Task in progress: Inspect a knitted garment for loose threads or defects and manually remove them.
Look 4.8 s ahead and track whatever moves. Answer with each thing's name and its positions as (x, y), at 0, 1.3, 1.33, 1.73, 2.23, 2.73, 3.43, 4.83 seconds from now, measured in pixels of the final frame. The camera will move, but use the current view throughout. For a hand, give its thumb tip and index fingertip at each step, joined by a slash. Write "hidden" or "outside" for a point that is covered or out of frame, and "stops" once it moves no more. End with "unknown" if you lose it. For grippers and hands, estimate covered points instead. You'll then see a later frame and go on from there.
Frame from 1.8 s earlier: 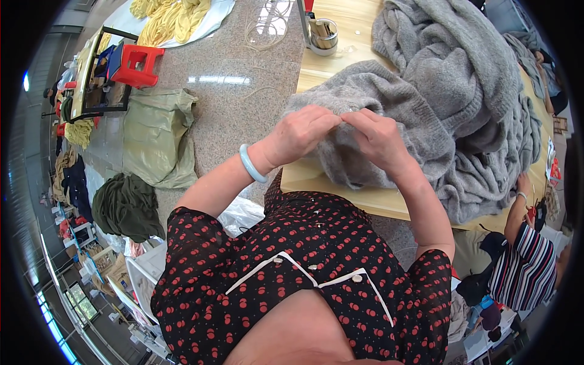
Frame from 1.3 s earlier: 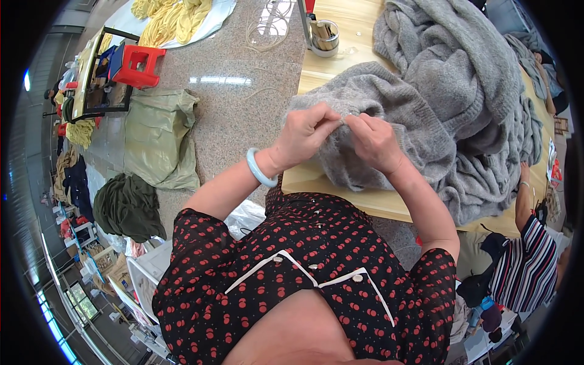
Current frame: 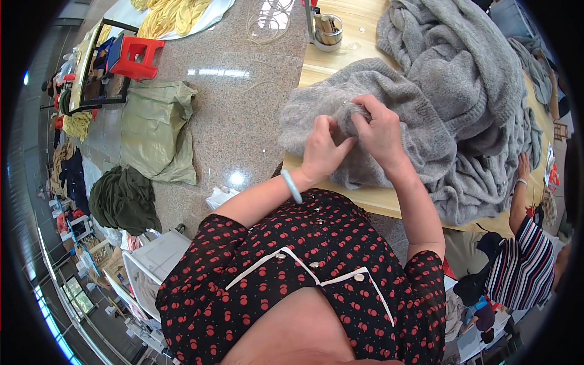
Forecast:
grey knitted cardigan: (374, 114) (393, 132) (394, 132) (388, 117) (386, 113) (383, 125) (408, 150) (378, 111)
left hand: (349, 133)/(334, 121) (389, 152)/(396, 149) (396, 157)/(403, 154) (363, 126)/(364, 124) (355, 126)/(356, 124) (355, 124)/(359, 123) (428, 242)/(437, 233) (351, 137)/(360, 128)
right hand: (359, 114)/(357, 102) (458, 179)/(460, 166) (467, 187)/(470, 174) (380, 145)/(383, 132) (370, 127)/(370, 122) (394, 161)/(400, 146) (504, 260)/(510, 249) (375, 135)/(373, 114)

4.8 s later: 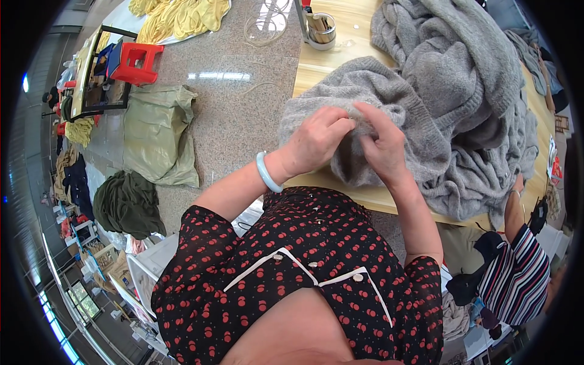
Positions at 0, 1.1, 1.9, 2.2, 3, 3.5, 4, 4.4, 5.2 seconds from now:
grey knitted cardigan: (370, 105) (373, 102) (365, 104) (362, 117) (365, 119) (366, 117) (369, 113) stops
left hand: (344, 132)/(353, 123) (351, 124)/(354, 116) (347, 130)/(339, 121) (333, 127)/(338, 133) (314, 146)/(315, 145) (332, 146)/(333, 145) (346, 136)/(344, 136) (344, 134)/(343, 133) (328, 135)/(335, 132)
right hand: (369, 129)/(365, 108) (367, 124)/(363, 110) (364, 118)/(361, 103) (389, 120)/(380, 108) (404, 156)/(399, 141) (407, 155)/(408, 143) (359, 135)/(359, 130) (355, 133)/(356, 129) (403, 143)/(398, 128)

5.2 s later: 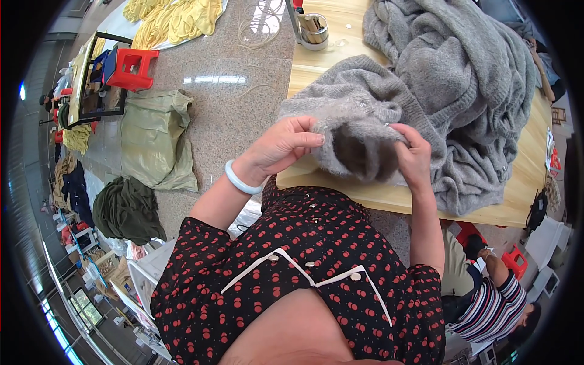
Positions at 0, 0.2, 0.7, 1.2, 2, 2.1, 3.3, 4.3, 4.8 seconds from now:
grey knitted cardigan: (365, 111) (367, 107) (364, 100) (357, 99) (359, 101) (359, 101) (350, 102) stops
left hand: (321, 135)/(328, 131) (342, 115)/(348, 113) (343, 121)/(344, 115) (333, 130)/(340, 117) (335, 128)/(341, 123) (336, 129)/(340, 124) (335, 97)/(334, 98) (333, 101)/(331, 100) (337, 102)/(343, 97)
right hand: (398, 140)/(393, 126) (398, 145)/(388, 126) (368, 125)/(360, 109) (353, 122)/(345, 107) (359, 130)/(350, 118) (359, 130)/(349, 117) (354, 110)/(350, 94) (345, 106)/(345, 95) (357, 116)/(353, 103)

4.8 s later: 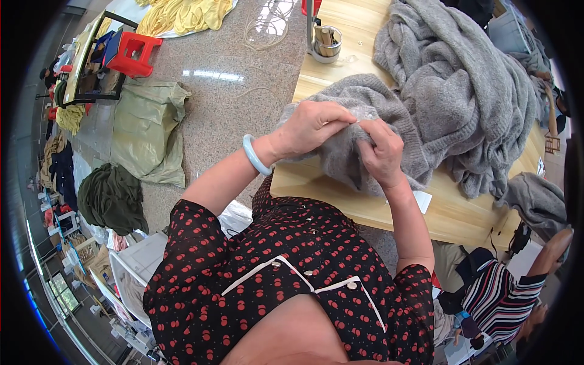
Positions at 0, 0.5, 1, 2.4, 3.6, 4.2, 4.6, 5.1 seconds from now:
grey knitted cardigan: (358, 123) (354, 123) (353, 140) outside hidden hidden hidden hidden
grey knitted cardigan: hidden hidden hidden hidden (454, 89) (459, 137) (412, 208) (408, 124)
left hand: (346, 123)/(353, 118) (348, 126)/(355, 124) (325, 155)/(323, 139) outside (430, 114)/(433, 121) (396, 173)/(411, 131) (432, 214)/(471, 179) unknown
right hand: (363, 138)/(361, 126) (369, 138)/(361, 123) (373, 144)/(381, 130) (418, 157)/(416, 156) (410, 182)/(418, 174) (448, 183)/(451, 153) (443, 214)/(458, 181) (426, 169)/(432, 161)

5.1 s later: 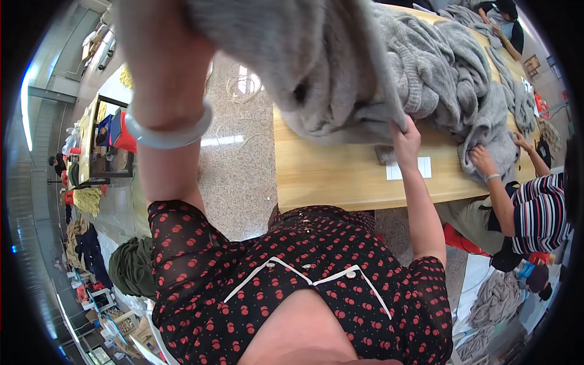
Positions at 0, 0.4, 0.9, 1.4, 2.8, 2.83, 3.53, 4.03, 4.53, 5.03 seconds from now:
grey knitted cardigan: (319, 73) (355, 97) (343, 130) (326, 139) (340, 134) (340, 134) (325, 136) (318, 138) (335, 125) (320, 128)
left hand: outside (255, 31)/(249, 19) (291, 143)/(286, 141) (304, 142)/(307, 140) (313, 145)/(313, 143) (313, 146)/(313, 144) (279, 136)/(287, 128) (216, 132)/(235, 109) (247, 114)/(258, 100) (318, 105)/(322, 104)
right hand: (393, 121)/(395, 114) (469, 99)/(457, 88) (432, 103)/(418, 81) (349, 158)/(339, 143) (319, 147)/(321, 147) (319, 147)/(321, 148) (384, 132)/(379, 121) (411, 133)/(417, 141) (427, 113)/(428, 107) (339, 118)/(330, 111)

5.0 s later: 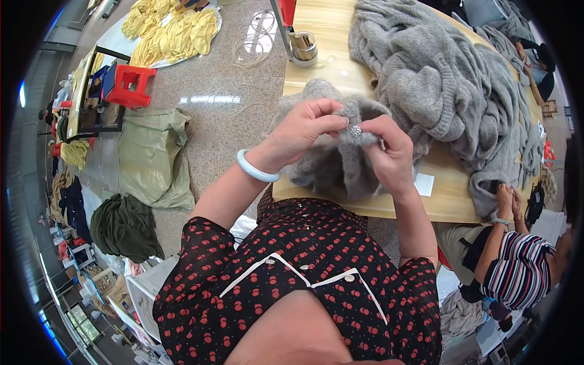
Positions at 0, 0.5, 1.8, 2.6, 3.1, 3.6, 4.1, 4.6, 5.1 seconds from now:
grey knitted cardigan: (342, 146) (344, 142) (340, 133) (337, 137) (337, 135) (338, 131) (341, 139) stops
left hand: (346, 120)/(351, 119) (337, 135)/(340, 124) (333, 125)/(333, 119) (343, 117)/(345, 111) (327, 110)/(328, 107) (361, 139)/(369, 140) (333, 143)/(330, 146) (319, 138)/(320, 140) (313, 137)/(314, 132)
right hand: (365, 138)/(357, 130) (353, 133)/(352, 124) (347, 123)/(343, 113) (362, 124)/(353, 113) (373, 118)/(369, 113) (396, 110)/(388, 85) (400, 127)/(395, 114) (404, 132)/(403, 123) (401, 137)/(399, 126)

